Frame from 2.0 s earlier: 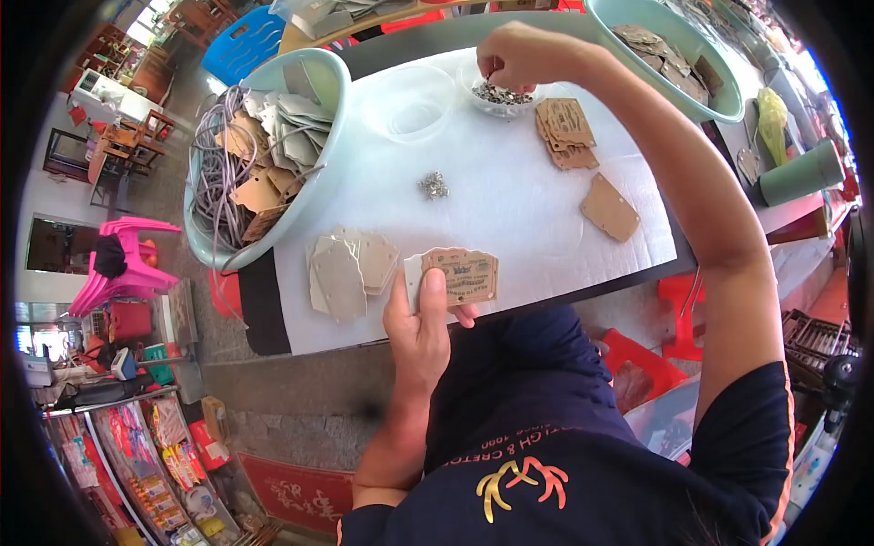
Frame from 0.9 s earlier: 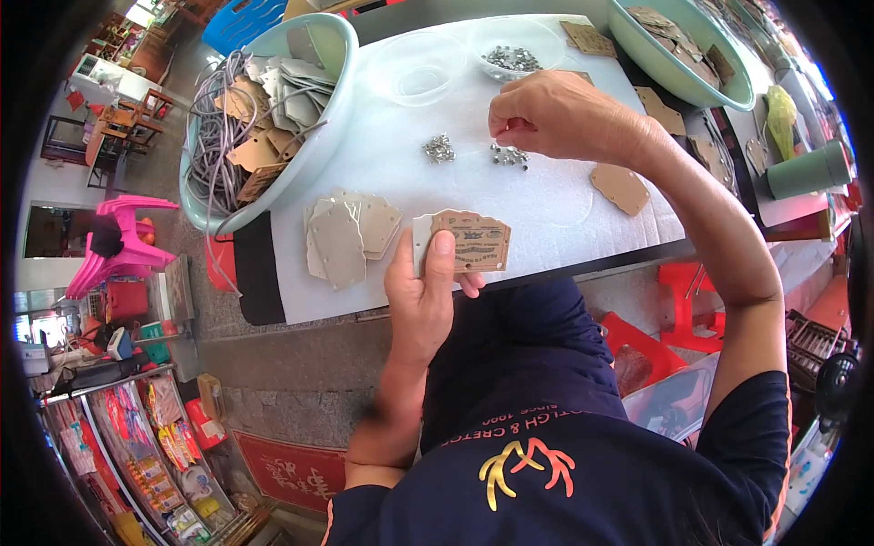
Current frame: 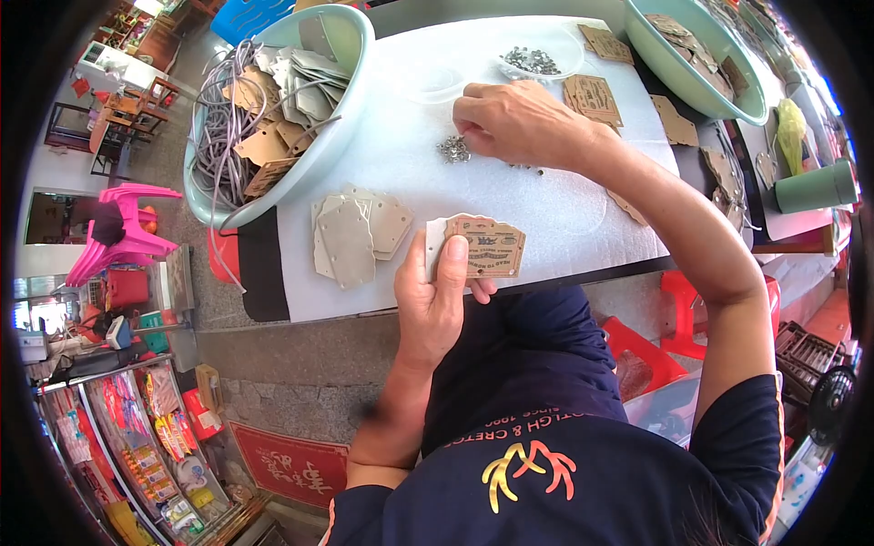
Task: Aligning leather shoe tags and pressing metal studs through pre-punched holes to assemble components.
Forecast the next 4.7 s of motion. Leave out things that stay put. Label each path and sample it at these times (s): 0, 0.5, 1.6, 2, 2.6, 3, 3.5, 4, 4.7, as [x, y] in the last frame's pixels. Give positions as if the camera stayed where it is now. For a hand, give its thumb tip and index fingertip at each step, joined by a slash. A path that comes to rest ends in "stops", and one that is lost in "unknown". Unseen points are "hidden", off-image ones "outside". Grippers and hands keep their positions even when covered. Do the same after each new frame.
stack of brown printed and grey leather tags: [477, 247] [476, 248] [474, 247] [466, 246] [467, 272] [450, 281] [475, 273] [508, 287] [508, 282]
left hand: [452, 236]/[475, 228] [451, 238]/[473, 228] [449, 236]/[473, 225] [440, 233]/[465, 226] [441, 262]/[460, 244] [421, 270]/[444, 255] [449, 261]/[467, 247] [495, 270]/[508, 259] [495, 265]/[505, 255]
right hand: [469, 127]/[473, 123] [464, 135]/[469, 129] [481, 125]/[487, 120] [510, 194]/[518, 183] [496, 197]/[497, 189] [496, 194]/[505, 186] [486, 211]/[486, 206] [506, 249]/[507, 250] [517, 253]/[511, 249]

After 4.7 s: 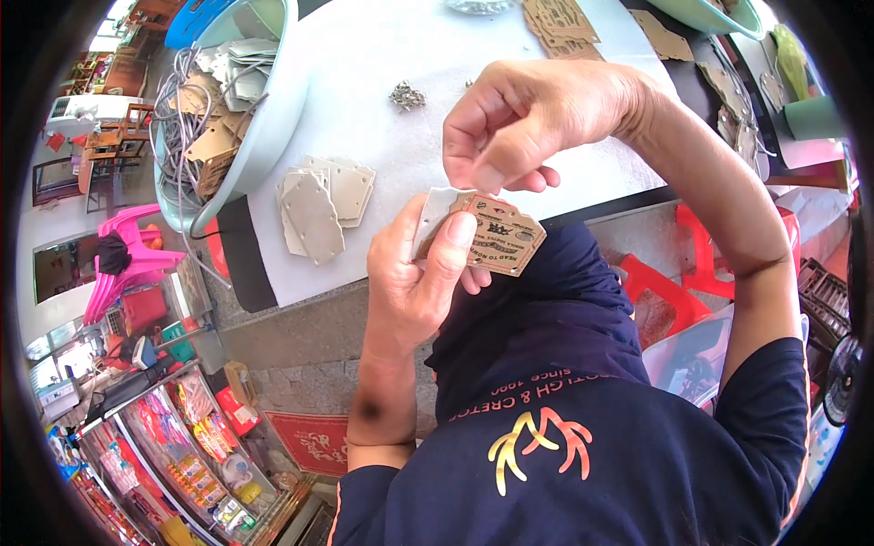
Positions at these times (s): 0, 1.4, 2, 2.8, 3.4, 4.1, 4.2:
stack of brown printed and grey leather tags: [482, 231] [451, 211] [451, 212] [448, 202] stops
left hand: [460, 214]/[476, 200] [417, 196]/[416, 172] [419, 199]/[410, 174] [427, 203]/[413, 170] [426, 204]/[417, 168] [419, 199]/[419, 170] [424, 203]/[414, 169]
right hand: [481, 196]/[478, 192] [478, 199]/[471, 191] [489, 168]/[490, 165] [453, 89]/[460, 81] [431, 84]/[442, 75] [422, 86]/[433, 79] [425, 84]/[435, 77]

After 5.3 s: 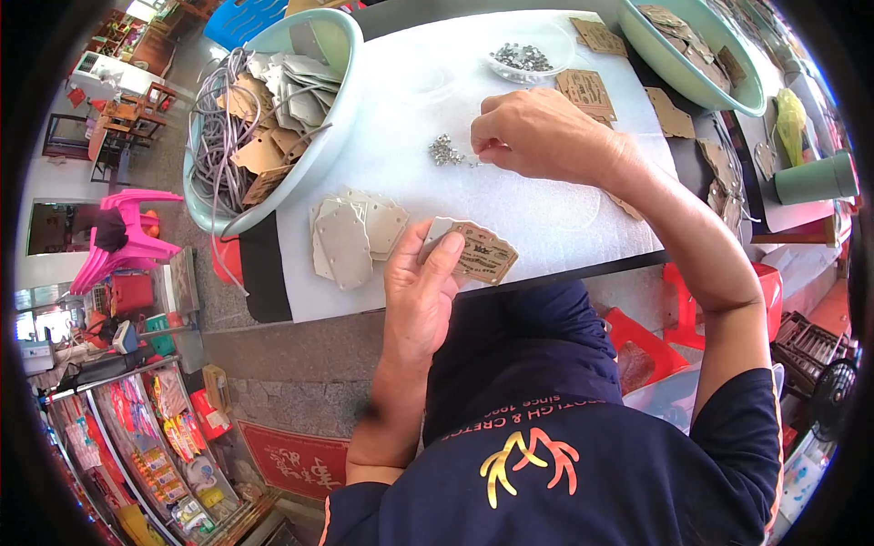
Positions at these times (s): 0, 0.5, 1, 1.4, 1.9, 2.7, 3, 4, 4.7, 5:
stack of brown printed and grey leather tags: [470, 251] [467, 248] [467, 254] [477, 255] [473, 257] [469, 252] [470, 249] [450, 251] [450, 245] [444, 245]
left hand: [451, 242]/[455, 218] [446, 237]/[450, 213] [445, 242]/[438, 219] [450, 241]/[450, 213] [452, 239]/[450, 214] [450, 241]/[437, 211] [452, 240]/[437, 210] [429, 240]/[421, 215] [428, 234]/[423, 213] [416, 235]/[410, 212]
right hand: [493, 150]/[495, 145] [493, 149]/[501, 145] [497, 203]/[500, 197] [503, 232]/[500, 236] [501, 236]/[502, 240] [503, 250]/[497, 236] [504, 245]/[498, 236] [487, 192]/[489, 190] [484, 154]/[495, 151] [481, 168]/[490, 163]

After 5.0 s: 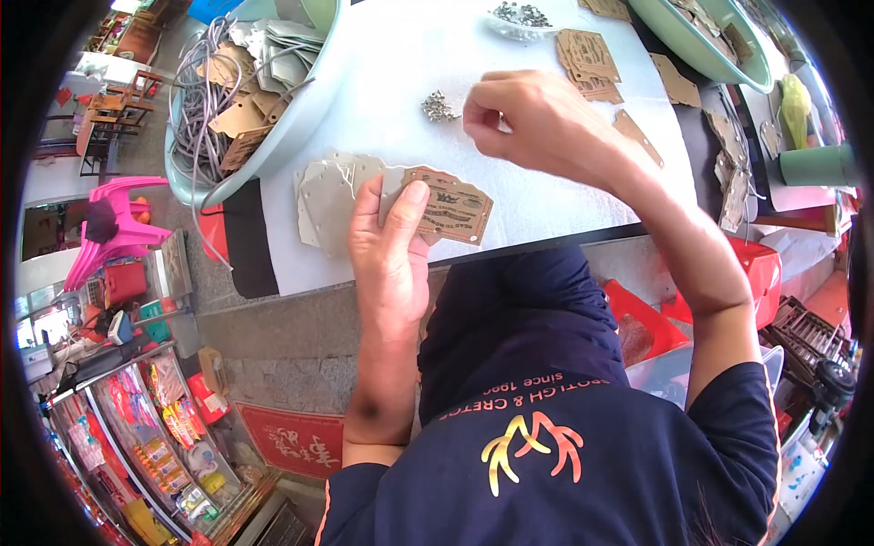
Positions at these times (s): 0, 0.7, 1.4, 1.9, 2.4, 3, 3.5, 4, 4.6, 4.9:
stack of brown printed and grey leather tags: [438, 205] [437, 194] [434, 191] [436, 191] [438, 188] [439, 179] [441, 181] [444, 185] [460, 189] [459, 194]
left hand: [408, 194]/[402, 169] [407, 180]/[404, 152] [401, 176]/[399, 153] [404, 176]/[397, 153] [409, 174]/[396, 150] [408, 163]/[404, 143] [412, 169]/[404, 146] [411, 175]/[418, 151] [427, 173]/[431, 155] [425, 179]/[433, 159]
right hand: [479, 124]/[489, 119] [496, 200]/[490, 208] [501, 195]/[494, 210] [499, 189]/[506, 214] [496, 208]/[490, 206] [499, 196]/[489, 195] [504, 180]/[494, 194] [506, 192]/[499, 193] [520, 192]/[506, 196] [520, 198]/[509, 203]

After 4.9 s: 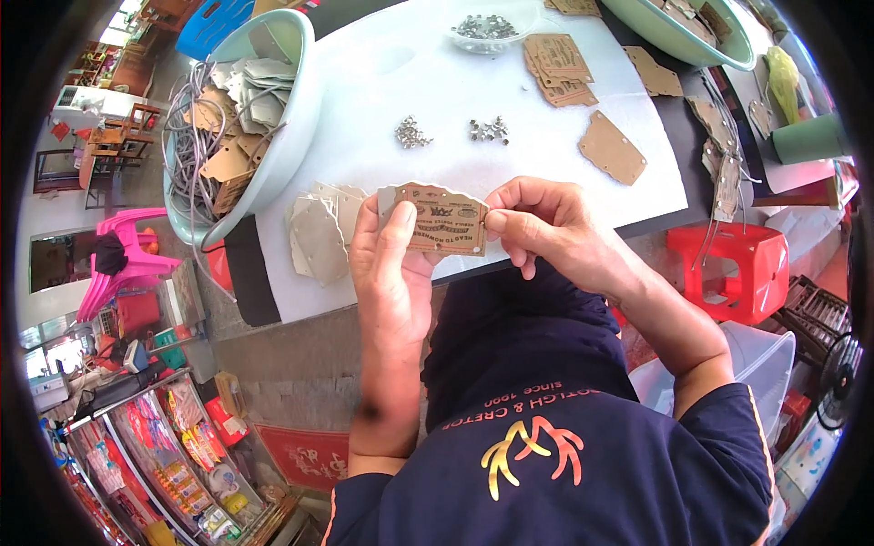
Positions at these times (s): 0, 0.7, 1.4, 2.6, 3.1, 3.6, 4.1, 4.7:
stack of brown printed and grey leather tags: [433, 218] [428, 201] [424, 203] [426, 200] [427, 196] [424, 194] [431, 198] [432, 199]
left hand: [398, 208]/[405, 187] [421, 209]/[440, 183] [424, 210]/[432, 180] [423, 206]/[433, 175] [427, 203]/[437, 177] [426, 199]/[425, 166] [433, 206]/[424, 168] [436, 208]/[427, 169]
right hand: [492, 217]/[484, 222] [492, 191]/[481, 206] [527, 144]/[531, 143] [531, 146]/[532, 138] [515, 162]/[520, 150] [490, 206]/[498, 199] stops

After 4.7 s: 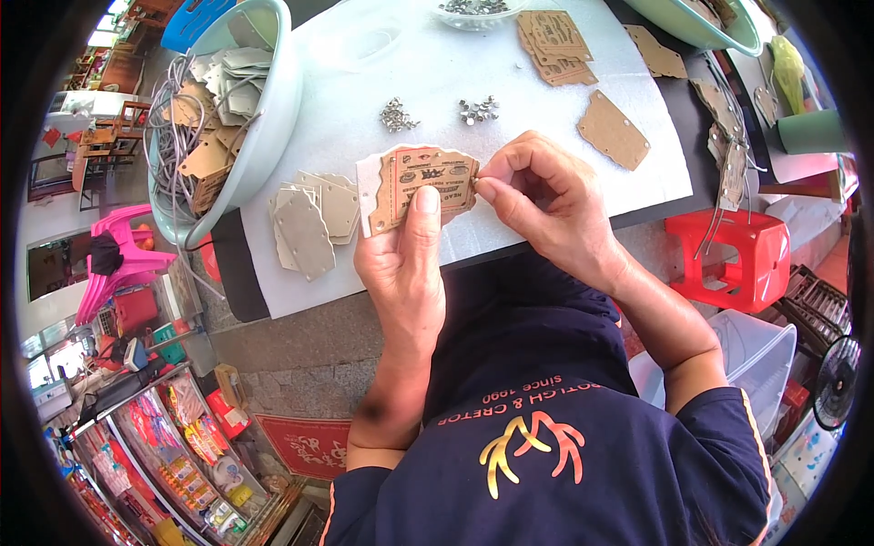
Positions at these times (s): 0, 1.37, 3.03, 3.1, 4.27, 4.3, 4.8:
stack of brown printed and grey leather tags: [419, 187] [422, 188] [426, 190] [427, 192] [413, 203] stops
round metal stud cap: [475, 180] [475, 179] hidden hidden [462, 200] stops
left hand: [422, 196]/[412, 155] [426, 199]/[414, 160] [410, 196]/[418, 159] [411, 197]/[422, 162] [402, 200]/[400, 173] stops
right hand: [486, 191]/[492, 182] [484, 188]/[492, 181] [489, 202]/[492, 198] [489, 205]/[494, 202] [504, 92]/[502, 85] [506, 93]/[503, 87] [516, 85]/[512, 74]

